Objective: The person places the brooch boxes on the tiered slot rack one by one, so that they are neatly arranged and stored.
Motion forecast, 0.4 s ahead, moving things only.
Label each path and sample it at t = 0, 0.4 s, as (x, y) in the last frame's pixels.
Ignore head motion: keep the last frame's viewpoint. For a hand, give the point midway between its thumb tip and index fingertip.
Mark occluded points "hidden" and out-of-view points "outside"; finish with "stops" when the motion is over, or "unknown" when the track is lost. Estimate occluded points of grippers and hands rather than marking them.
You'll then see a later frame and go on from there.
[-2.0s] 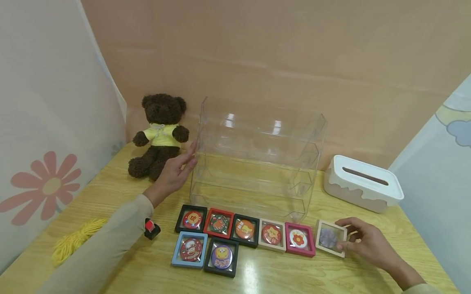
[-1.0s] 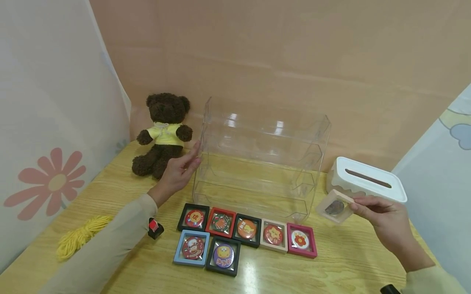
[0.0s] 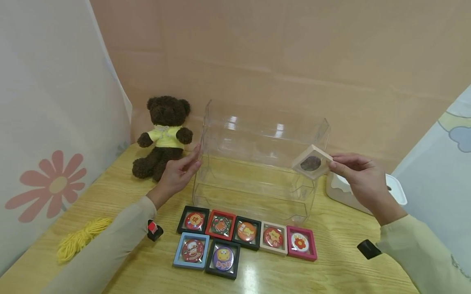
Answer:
beige box with purple brooch: (311, 163) (292, 153)
right hand: (337, 164) (316, 151)

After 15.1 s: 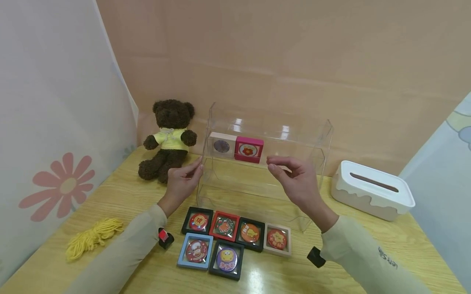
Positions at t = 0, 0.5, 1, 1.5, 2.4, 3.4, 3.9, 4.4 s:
right hand: (273, 167) (289, 217) (294, 243) (294, 243) (293, 241) (295, 243) (300, 239) (304, 237)

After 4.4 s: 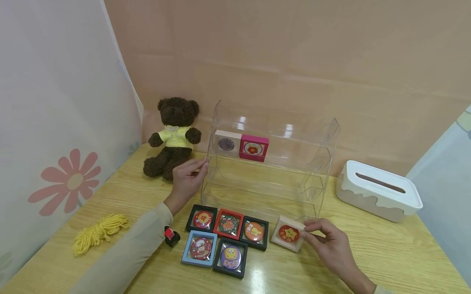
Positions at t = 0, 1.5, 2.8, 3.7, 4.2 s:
beige box with red and yellow star brooch: (288, 234) (290, 198) (290, 154) (286, 145) (284, 151)
right hand: (309, 237) (313, 203) (312, 157) (306, 143) (303, 147)

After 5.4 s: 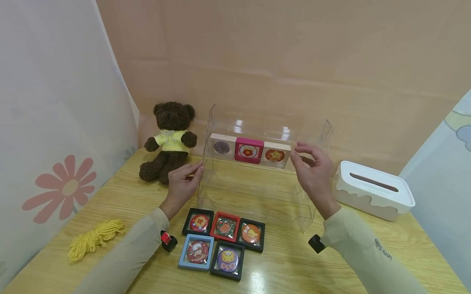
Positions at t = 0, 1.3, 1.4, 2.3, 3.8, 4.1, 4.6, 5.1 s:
black box with orange brooch: (251, 234) (251, 234) (251, 234) (251, 234) (260, 233) (261, 233) (263, 230) (266, 220)
right hand: (299, 153) (267, 224) (267, 226) (263, 237) (271, 236) (275, 232) (281, 229) (286, 220)

